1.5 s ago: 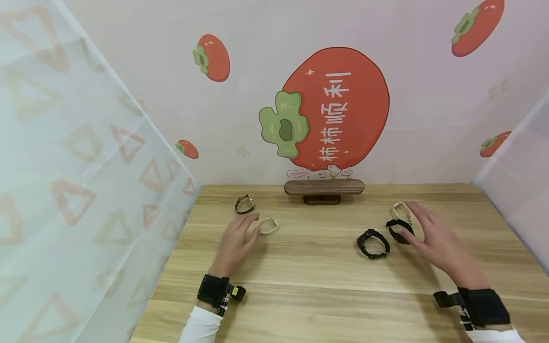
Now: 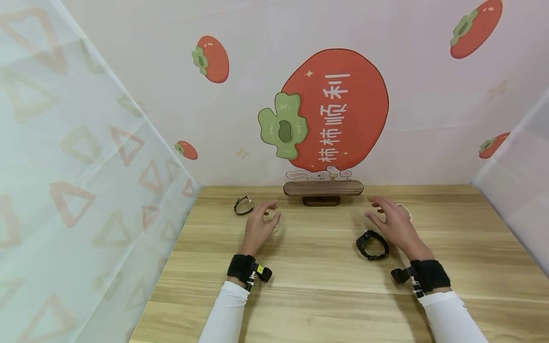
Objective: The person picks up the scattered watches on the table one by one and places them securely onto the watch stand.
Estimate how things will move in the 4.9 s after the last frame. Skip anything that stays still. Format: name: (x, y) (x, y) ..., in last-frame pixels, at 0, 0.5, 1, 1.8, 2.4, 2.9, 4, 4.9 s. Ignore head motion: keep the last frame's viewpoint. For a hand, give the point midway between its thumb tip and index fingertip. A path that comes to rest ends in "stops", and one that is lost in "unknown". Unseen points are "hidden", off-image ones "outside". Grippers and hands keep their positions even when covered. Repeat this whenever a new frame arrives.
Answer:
wooden watch stand: (323, 191) (323, 191) (323, 191) (323, 191) (322, 190) (322, 192) (322, 201) (321, 211)
left hand: (276, 209) (278, 205) (281, 201) (286, 190) (286, 189) (286, 190) (284, 199) (282, 210)
right hand: (364, 207) (362, 202) (360, 196) (356, 191) (355, 189) (357, 190) (357, 199) (357, 209)

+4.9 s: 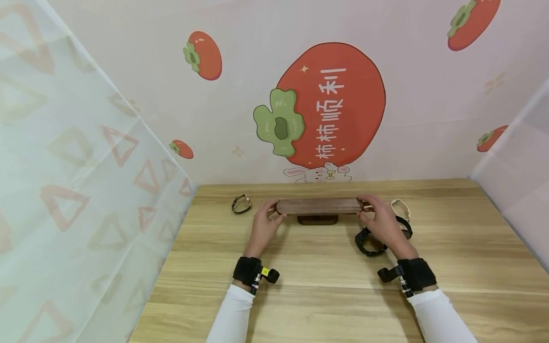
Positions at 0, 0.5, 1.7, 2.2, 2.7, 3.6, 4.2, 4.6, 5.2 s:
right hand: (355, 206) (357, 211) (358, 216) (359, 216) (360, 221) (358, 236) stops

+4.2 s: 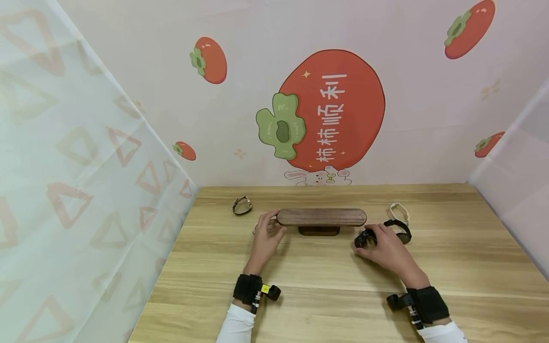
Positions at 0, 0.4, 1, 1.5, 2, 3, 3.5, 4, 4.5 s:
chunky black digital watch: (365, 238) (366, 238) (367, 236) (371, 235) (371, 234) (373, 230) (376, 227) (377, 223) (375, 219)
right hand: (357, 240) (358, 240) (359, 237) (364, 235) (367, 234) (369, 233) (371, 229) (373, 225) (371, 219)

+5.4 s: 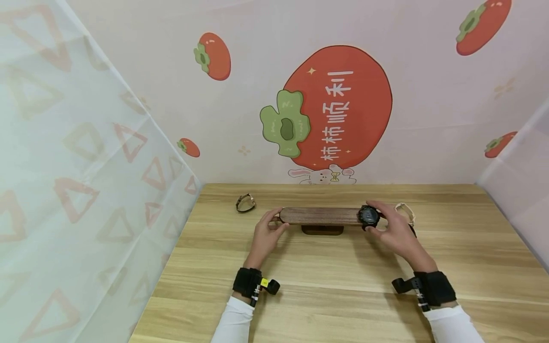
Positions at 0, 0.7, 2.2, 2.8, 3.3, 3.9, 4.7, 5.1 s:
chunky black digital watch: (369, 216) (364, 216) (358, 216) (358, 216) (354, 216) (346, 216) (343, 216) (339, 216)
right hand: (365, 217) (362, 216) (354, 215) (353, 215) (350, 215) (342, 215) (339, 217) (336, 217)

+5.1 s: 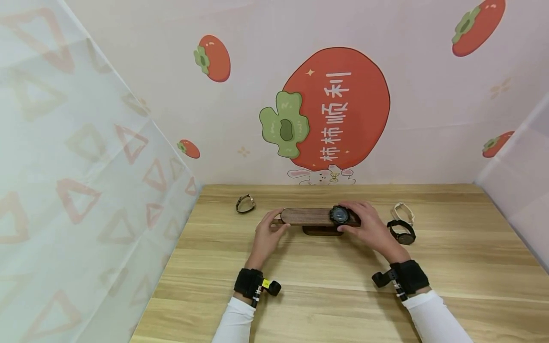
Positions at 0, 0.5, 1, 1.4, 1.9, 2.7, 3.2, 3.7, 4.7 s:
right hand: (336, 217) (332, 216) (329, 216) (329, 217) (329, 217) (342, 214) (362, 209) (377, 209) (391, 205)

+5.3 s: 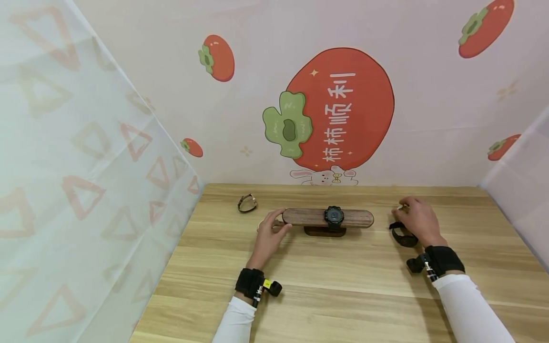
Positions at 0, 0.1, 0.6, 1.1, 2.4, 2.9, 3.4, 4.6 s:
cream watch with white dial: (401, 208) (400, 208) (400, 208) (398, 207) (386, 209) (381, 212) (377, 215) (370, 219)
right hand: (395, 207) (395, 207) (395, 208) (394, 207) (382, 210) (378, 214) (375, 217) (367, 219)

